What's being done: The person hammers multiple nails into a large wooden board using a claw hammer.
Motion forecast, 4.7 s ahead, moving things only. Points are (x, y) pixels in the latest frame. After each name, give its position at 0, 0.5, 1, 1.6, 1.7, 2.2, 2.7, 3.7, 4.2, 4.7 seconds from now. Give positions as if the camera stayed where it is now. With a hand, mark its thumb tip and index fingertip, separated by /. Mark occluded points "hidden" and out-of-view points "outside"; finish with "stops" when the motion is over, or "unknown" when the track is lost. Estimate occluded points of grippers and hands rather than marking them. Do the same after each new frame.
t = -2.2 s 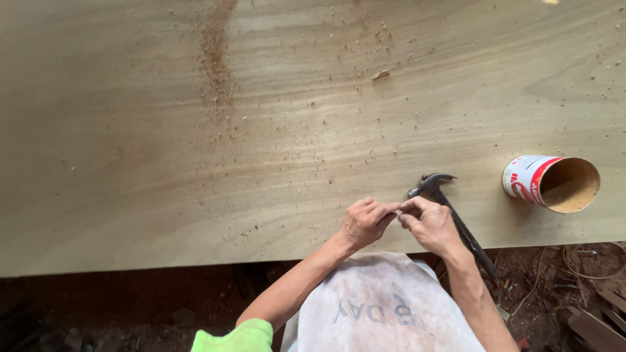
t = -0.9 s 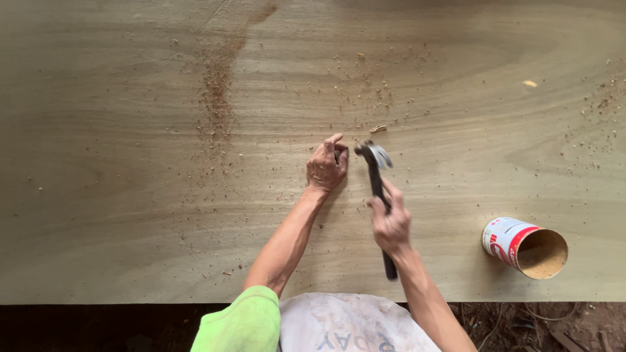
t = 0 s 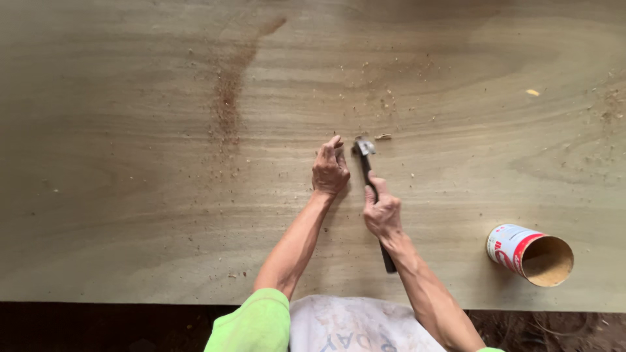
claw hammer with black handle: (375, 198) (374, 197) (394, 231) (426, 253) (426, 253) (426, 253) (426, 253) (423, 245) (405, 188) (387, 113)
left hand: (341, 150)/(338, 136) (340, 153)/(338, 136) (352, 163)/(334, 144) (345, 213)/(339, 205) (345, 220)/(339, 212) (349, 225)/(346, 217) (380, 241)/(380, 235) (360, 98)/(356, 95) (362, 76)/(359, 74) (362, 79)/(356, 62)
right hand: (368, 189)/(368, 175) (369, 187)/(370, 175) (395, 221)/(394, 209) (525, 262)/(528, 265) (520, 257)/(523, 259) (517, 271)/(523, 274) (555, 258)/(551, 256) (418, 255)/(436, 239) (403, 196)/(407, 182) (385, 118)/(394, 99)

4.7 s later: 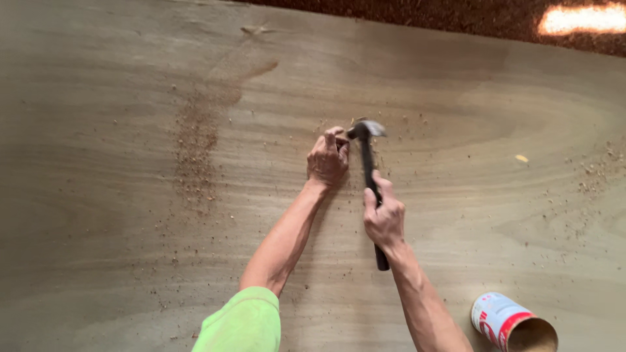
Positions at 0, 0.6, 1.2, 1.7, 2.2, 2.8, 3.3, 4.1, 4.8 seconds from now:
claw hammer with black handle: (372, 186) (368, 192) (369, 190) (392, 245) (423, 289) (423, 289) (423, 289) (423, 289) (414, 192)
left hand: (346, 143)/(339, 128) (332, 145)/(332, 128) (333, 141)/(332, 123) (348, 167)/(335, 146) (354, 285)/(350, 280) (376, 314)/(373, 312) (394, 305)/(393, 299) (406, 275)/(419, 256) (364, 66)/(364, 65)
right hand: (370, 188)/(378, 169) (365, 193)/(371, 178) (362, 198)/(367, 181) (391, 245)/(390, 230) (513, 296)/(515, 293) (521, 321)/(525, 317) (523, 341)/(526, 341) (417, 281)/(417, 285) (402, 211)/(406, 205)

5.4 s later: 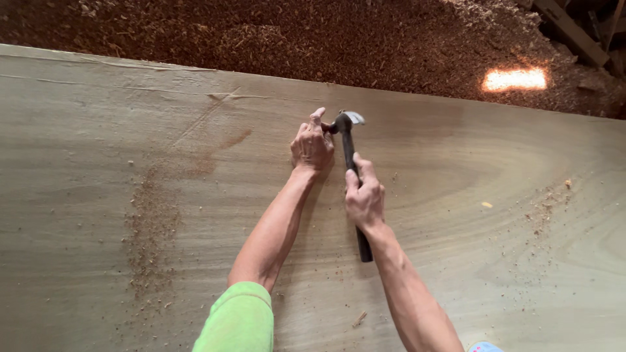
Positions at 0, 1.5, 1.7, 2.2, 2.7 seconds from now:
claw hammer with black handle: (353, 179) (352, 184) (364, 200) outside outside
red and white open can: (486, 348) (486, 348) (486, 348) (486, 348) outside
left hand: (328, 129)/(321, 108) (318, 134)/(311, 112) (320, 157)/(313, 137) (346, 338)/(338, 323) outside
right hand: (351, 171)/(357, 153) (347, 171)/(352, 155) (355, 187)/(360, 171) outside outside

